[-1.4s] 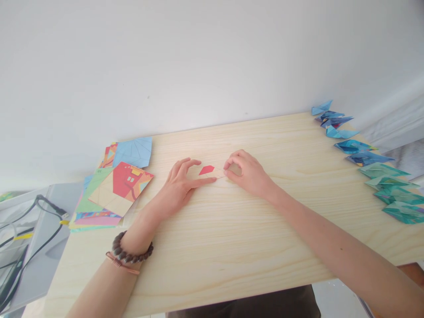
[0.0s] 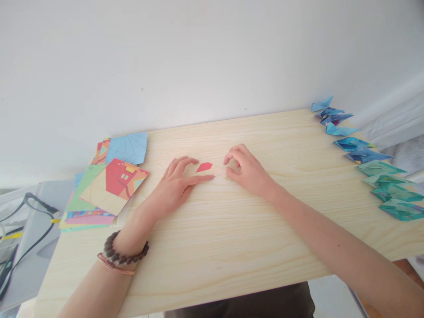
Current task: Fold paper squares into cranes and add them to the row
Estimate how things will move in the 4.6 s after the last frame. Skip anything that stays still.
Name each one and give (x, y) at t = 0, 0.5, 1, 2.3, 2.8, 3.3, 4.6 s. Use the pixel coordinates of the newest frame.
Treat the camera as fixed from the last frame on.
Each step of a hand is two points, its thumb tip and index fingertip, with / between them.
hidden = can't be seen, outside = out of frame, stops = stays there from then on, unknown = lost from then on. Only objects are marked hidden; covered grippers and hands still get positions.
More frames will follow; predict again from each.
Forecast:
red and cream folded paper: (207, 170) (208, 170) (207, 170) (212, 177) (220, 168) (214, 174) (221, 175)
left hand: (194, 181)/(213, 177) (194, 181)/(213, 178) (193, 182)/(213, 178) (201, 181)/(203, 173) (213, 175)/(212, 166) (210, 182)/(211, 176) (194, 181)/(201, 184)
right hand: (234, 169)/(227, 166) (231, 168)/(227, 164) (229, 170)/(225, 163) (219, 174)/(219, 161) (222, 176)/(230, 176) (223, 186)/(230, 183) (236, 184)/(249, 183)

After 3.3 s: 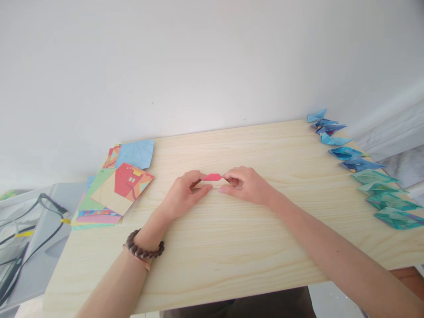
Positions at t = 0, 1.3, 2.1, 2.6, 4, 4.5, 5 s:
red and cream folded paper: (213, 179) (219, 180) (203, 182) (205, 186) (202, 188) (202, 188) (205, 189)
left hand: (209, 188)/(211, 182) (194, 186)/(201, 189) (201, 187)/(200, 181) (206, 195)/(208, 184) (210, 193)/(210, 183) (211, 192)/(211, 187) (211, 193)/(211, 188)
right hand: (221, 191)/(228, 188) (233, 190)/(245, 189) (227, 182)/(225, 181) (227, 181)/(226, 177) (225, 184)/(223, 181) stops

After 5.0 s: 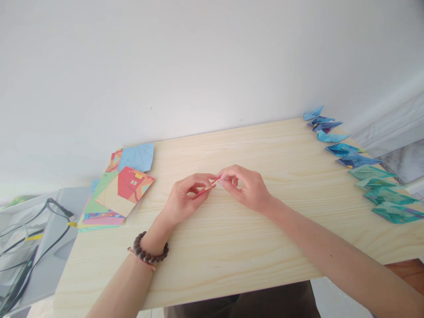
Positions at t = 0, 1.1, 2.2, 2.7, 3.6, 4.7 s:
red and cream folded paper: (205, 189) (201, 184) (203, 186) (203, 186) (200, 185) (200, 197)
right hand: (225, 183)/(224, 182) (225, 184)/(220, 184) (222, 184)/(218, 184) (220, 183)/(220, 172) (219, 185)/(219, 183) (224, 190)/(215, 189)

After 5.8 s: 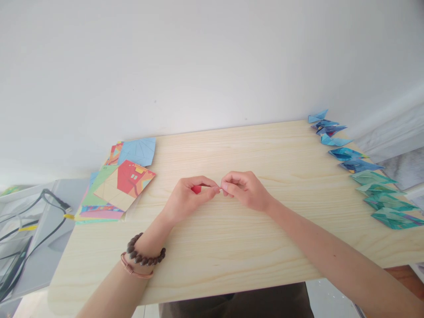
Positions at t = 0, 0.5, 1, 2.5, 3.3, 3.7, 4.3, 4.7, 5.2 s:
red and cream folded paper: (201, 188) (200, 188) (199, 189) (223, 176) stops
left hand: (216, 190)/(217, 192) (214, 189)/(216, 192) (216, 189)/(214, 194) (206, 179)/(197, 178) (204, 179)/(200, 176) (201, 178)/(201, 178) (204, 178)/(198, 173) (205, 177)/(202, 175) (203, 178)/(201, 175)
right hand: (224, 185)/(224, 192) (223, 189)/(224, 195) (224, 193)/(223, 197) (223, 185)/(224, 180) (227, 182)/(225, 178) stops

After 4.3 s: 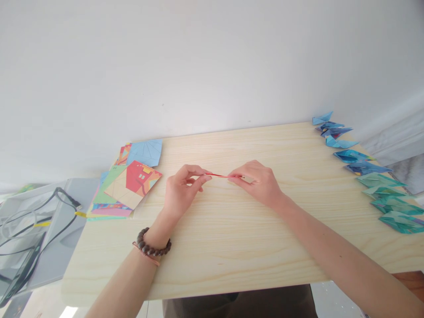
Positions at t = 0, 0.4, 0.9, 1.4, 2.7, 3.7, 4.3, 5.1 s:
left hand: (209, 178)/(203, 174) (210, 177)/(207, 176) (208, 179)/(206, 176) (209, 178)/(202, 175) (206, 178)/(205, 177) (206, 180)/(204, 174) (206, 180)/(211, 173) (208, 182)/(211, 178)
right hand: (233, 178)/(232, 180) (232, 180)/(232, 179) (231, 181)/(230, 179) (233, 178)/(231, 177) (235, 177)/(232, 179) (231, 184)/(230, 186) (232, 183)/(234, 189) (235, 177)/(230, 169)

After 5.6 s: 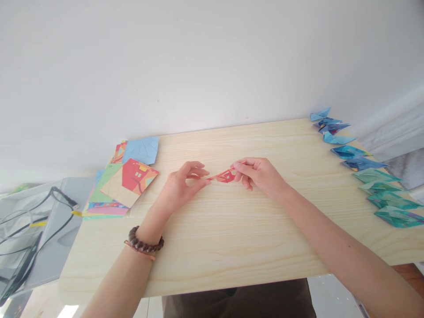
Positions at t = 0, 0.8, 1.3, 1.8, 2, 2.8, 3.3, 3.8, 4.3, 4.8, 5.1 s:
red and cream folded paper: (225, 176) (221, 172) (216, 170) (214, 170) (215, 169) (210, 177) (211, 178) (210, 176) (210, 174) (206, 176) (205, 177)
left hand: (208, 183)/(204, 168) (205, 176)/(205, 172) (198, 168)/(197, 168) (197, 166)/(195, 167) (197, 165)/(196, 165) (207, 171)/(211, 161) (210, 173)/(211, 166) (207, 175)/(210, 164) (205, 177)/(211, 162) (203, 176)/(208, 164) (206, 175)/(207, 165)
right hand: (236, 165)/(233, 171) (236, 167)/(233, 168) (234, 168)/(231, 168) (232, 167)/(229, 168) (234, 166)/(230, 166) (214, 182)/(213, 183) (213, 182)/(214, 181) (216, 179)/(211, 172) (218, 172)/(214, 169) (214, 177)/(212, 173) (218, 176)/(211, 168)

